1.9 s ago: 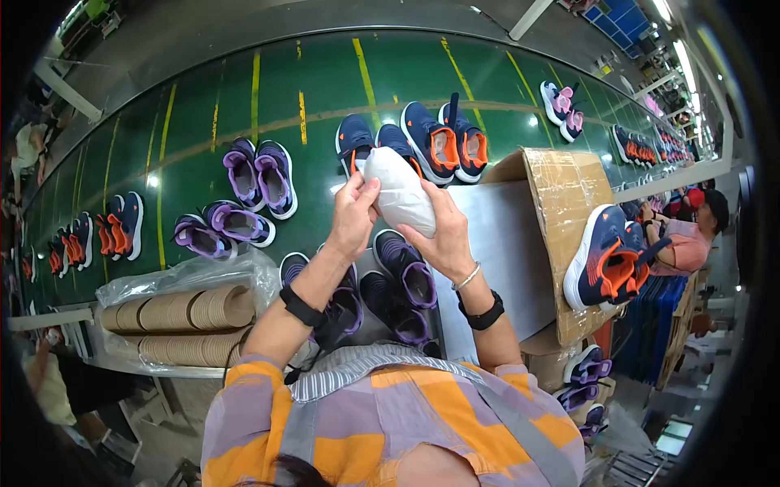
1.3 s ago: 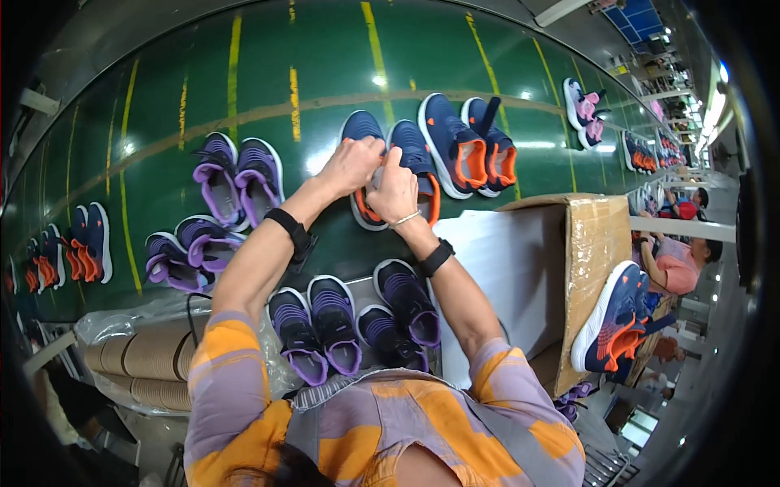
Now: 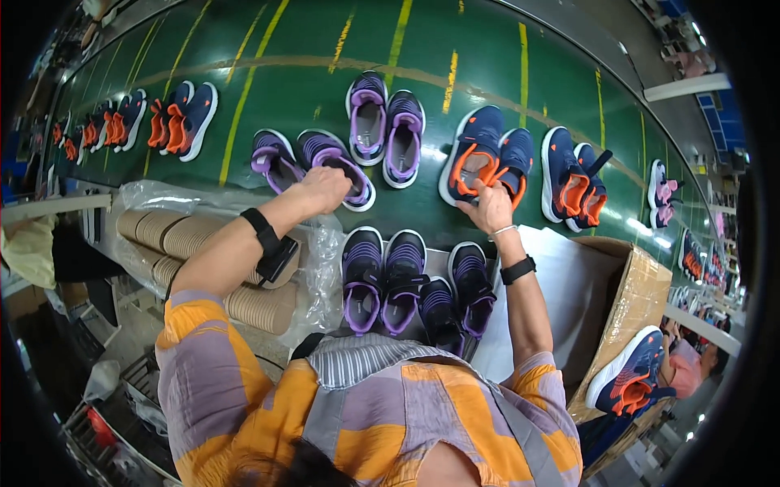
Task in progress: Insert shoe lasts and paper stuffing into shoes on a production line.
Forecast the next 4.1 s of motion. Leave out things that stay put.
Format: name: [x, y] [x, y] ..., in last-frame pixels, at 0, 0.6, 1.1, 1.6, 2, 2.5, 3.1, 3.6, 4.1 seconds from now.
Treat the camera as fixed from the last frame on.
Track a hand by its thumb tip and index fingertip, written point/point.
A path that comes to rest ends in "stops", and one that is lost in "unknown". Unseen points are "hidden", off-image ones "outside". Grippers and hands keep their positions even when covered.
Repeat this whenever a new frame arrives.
navy and orange sneaker: [472, 156] [353, 128] [361, 132] stops
navy and orange sneaker: [512, 168] [395, 120] [402, 138] stops
pair of purple sneakers: [312, 167] [230, 157] stops
brown cardboard shoe form: hidden hidden hidden [283, 302] [317, 347] [253, 341] [333, 374] [519, 282] [594, 331]
brown cardboard shoe form: hidden hidden hidden hidden [333, 338] [342, 301] [372, 311] stops
white tissue paper sheet: [548, 292] [548, 292] [548, 292] [548, 292] [548, 292] [548, 292] [505, 277] [510, 281] [501, 314]
left hand: [333, 196]/[340, 187] [322, 140]/[299, 137] [277, 333]/[277, 298] [288, 318]/[284, 282] [326, 364]/[325, 330] [260, 353]/[256, 291] [319, 380]/[337, 336] [518, 292]/[519, 276] [416, 348]/[449, 346]
right hand: [461, 206]/[475, 188] [357, 173]/[361, 151] [302, 295]/[304, 289] [292, 289]/[295, 294] [334, 344]/[344, 344] [392, 340]/[390, 322] [498, 285]/[499, 285] [540, 309]/[539, 303] [557, 329]/[605, 325]

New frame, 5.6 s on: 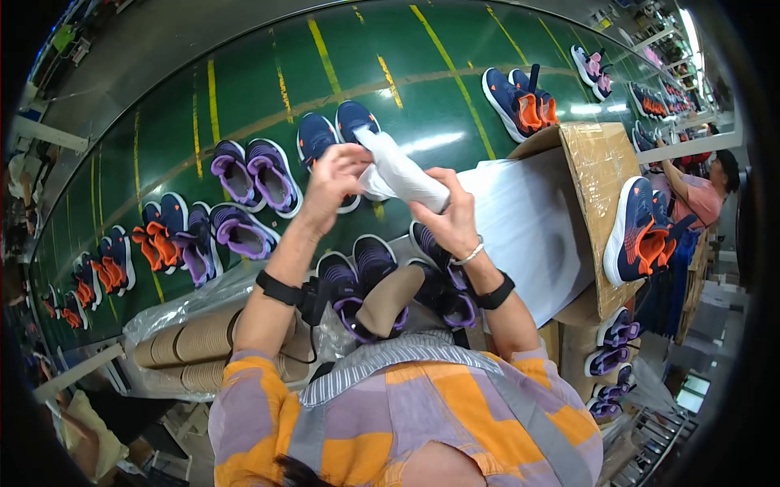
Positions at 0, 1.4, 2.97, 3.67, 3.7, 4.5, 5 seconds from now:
navy and orange sneaker: [321, 149] [331, 166] [437, 120] stops
pair of purple sneakers: [223, 236] [223, 236] [214, 234] [228, 226] [225, 227] [123, 387] [138, 405]
pair of purple sneakers: [256, 175] [256, 175] [256, 175] [292, 162] [290, 161] [100, 353] [126, 376]
left hand: [361, 183]/[364, 151] [321, 180]/[301, 151] [209, 227]/[195, 216] [234, 249]/[235, 235] [231, 246]/[233, 233] [139, 408]/[135, 401] [135, 397]/[131, 391]
right hand: [414, 203]/[428, 176] [392, 158]/[397, 125] [319, 155]/[307, 132] [284, 167]/[294, 158] [288, 162]/[293, 154] [101, 340]/[106, 336] [136, 398]/[126, 375]

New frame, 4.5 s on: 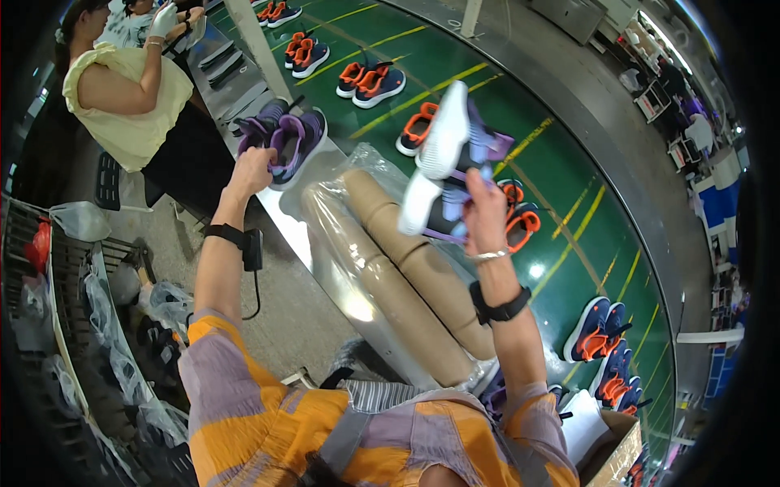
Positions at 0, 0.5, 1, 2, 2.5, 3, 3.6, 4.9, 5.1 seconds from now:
pair of purple sneakers: [282, 140] [253, 160] [332, 140] [332, 140] [332, 140] hidden hidden hidden hidden
pair of purple sneakers: [451, 164] [304, 148] [260, 167] [260, 167] [260, 167] hidden hidden hidden hidden
brown cardboard shoe form: hidden hidden hidden [534, 381] [580, 383] [584, 403] [644, 426] [608, 388] [602, 387]
white tissue paper sheet: [583, 424] [583, 424] [583, 424] [583, 424] [548, 432] [553, 430] [605, 448] [607, 387] [600, 386]
left hand: [263, 171]/[272, 163] [275, 162]/[278, 153] [331, 145]/[331, 138] [537, 379]/[547, 362] [577, 386]/[586, 369] [576, 409]/[587, 395] [516, 454]/[536, 452] [611, 370]/[612, 366] [597, 346]/[596, 344]
right hand: [469, 170]/[461, 171] [276, 165]/[297, 145] [564, 322]/[565, 319] [565, 394]/[564, 388] [546, 421]/[549, 422] [567, 432]/[565, 430] [625, 416]/[657, 424] [594, 405]/[613, 401] [591, 396]/[604, 395]

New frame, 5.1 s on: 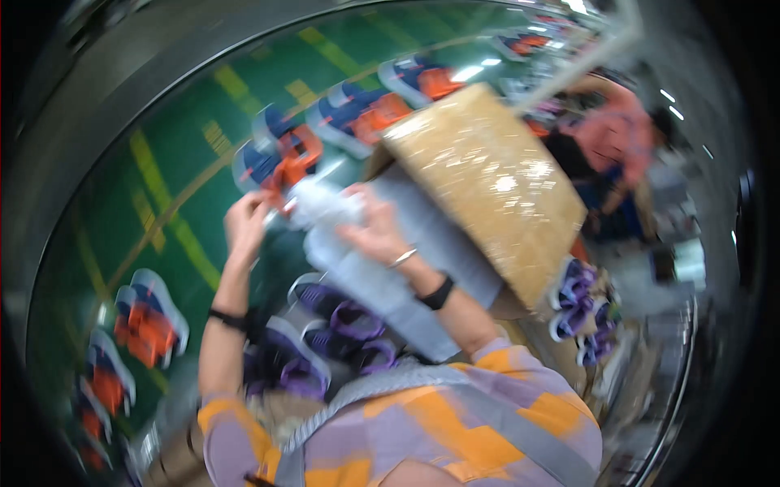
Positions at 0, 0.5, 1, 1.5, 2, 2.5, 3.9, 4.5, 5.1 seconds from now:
navy and orange sneaker: [260, 174] [259, 176] [263, 177] [208, 227] [208, 250] [217, 259] [427, 456] stops
navy and orange sneaker: [289, 138] [289, 138] [289, 138] [293, 137] [290, 246] stops
brown cardboard shoe form: [292, 410] [292, 410] [292, 410] [292, 410] hidden hidden [317, 424] [377, 378] [269, 370]
white tissue paper sheet: [408, 262] [408, 262] [408, 262] [408, 262] [408, 262] [392, 260] [397, 278] [419, 317] [404, 325]
left hand: [266, 202]/[266, 197] [265, 179]/[262, 180] [281, 177]/[278, 173] [207, 224]/[204, 217] [211, 257]/[189, 230] [204, 261]/[180, 236] [304, 415]/[286, 405] [323, 370]/[336, 332] [270, 378]/[236, 348]
right hand: [333, 229]/[341, 196] [282, 205]/[280, 176] [286, 221]/[282, 194] [321, 160]/[320, 151] [326, 263]/[318, 252] [360, 272]/[362, 270] [373, 243]/[364, 241] [346, 294]/[335, 288] [437, 217]/[418, 216]

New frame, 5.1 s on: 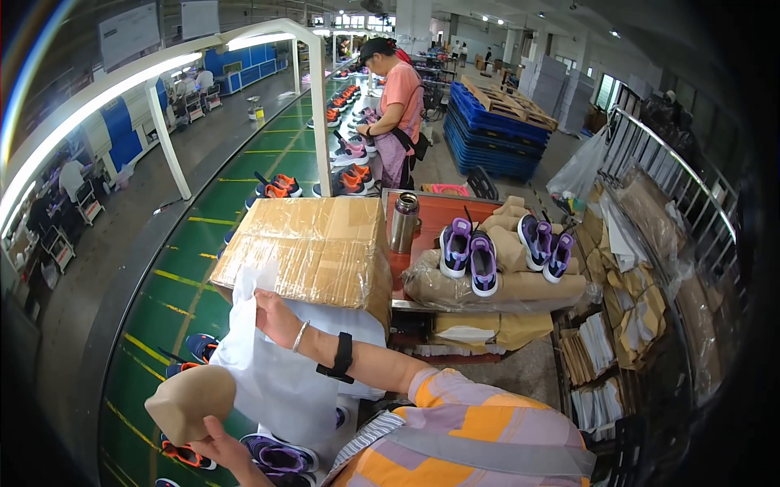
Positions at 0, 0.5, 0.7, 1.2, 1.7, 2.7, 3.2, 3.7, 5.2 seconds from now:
navy and orange sneaker: [202, 347] [202, 347] [202, 347] [202, 347] [202, 347] [202, 347] [202, 347] [202, 347] [184, 338]
brown cardboard shoe form: [191, 402] [246, 365] [261, 361] [199, 341] [186, 301] [245, 352] [264, 366] [216, 335] hidden
white tissue paper sheet: [280, 365] [276, 337] [296, 342] [241, 362] [226, 354] [241, 358] [273, 368] [224, 334] [212, 362]
left hand: [203, 416]/[188, 409] [253, 380]/[228, 359] [245, 394]/[239, 360] [235, 375]/[204, 360] [298, 424]/[297, 402] [232, 361]/[233, 343] [242, 365]/[247, 353] [199, 346]/[204, 334] [200, 354]/[194, 353]
right hand: [250, 293]/[238, 299] [251, 285]/[236, 290] [248, 300]/[236, 304] [206, 349]/[191, 331] [196, 322]/[182, 281] [215, 343]/[212, 330] [226, 358]/[225, 351] [229, 348]/[218, 320] [216, 362]/[206, 345]

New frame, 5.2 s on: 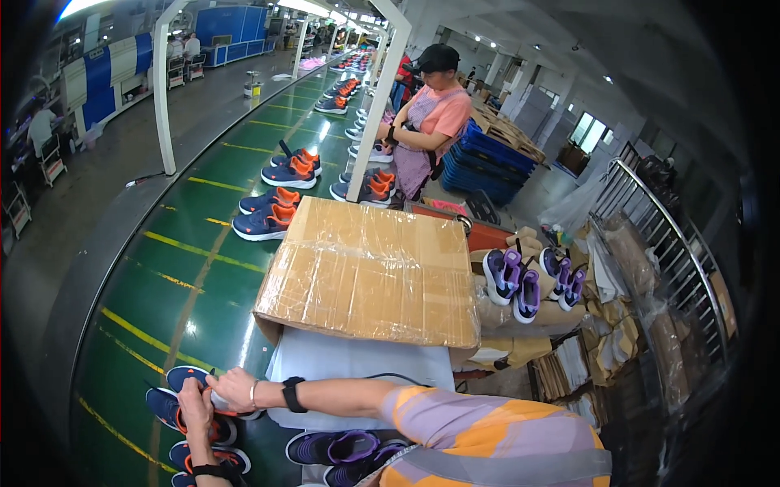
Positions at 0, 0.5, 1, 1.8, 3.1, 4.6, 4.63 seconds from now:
navy and orange sneaker: [180, 414] [180, 414] [180, 414] [194, 384] hidden hidden hidden
navy and orange sneaker: [204, 386] [204, 386] [196, 385] [215, 351] hidden hidden hidden
left hand: [206, 391]/[199, 391] [198, 391]/[192, 387] [207, 392]/[205, 386] outside unknown
right hand: [231, 402]/[214, 380] [221, 410]/[210, 386] [212, 381]/[200, 367] [221, 397]/[212, 379] [515, 473]/[517, 469] outside outside

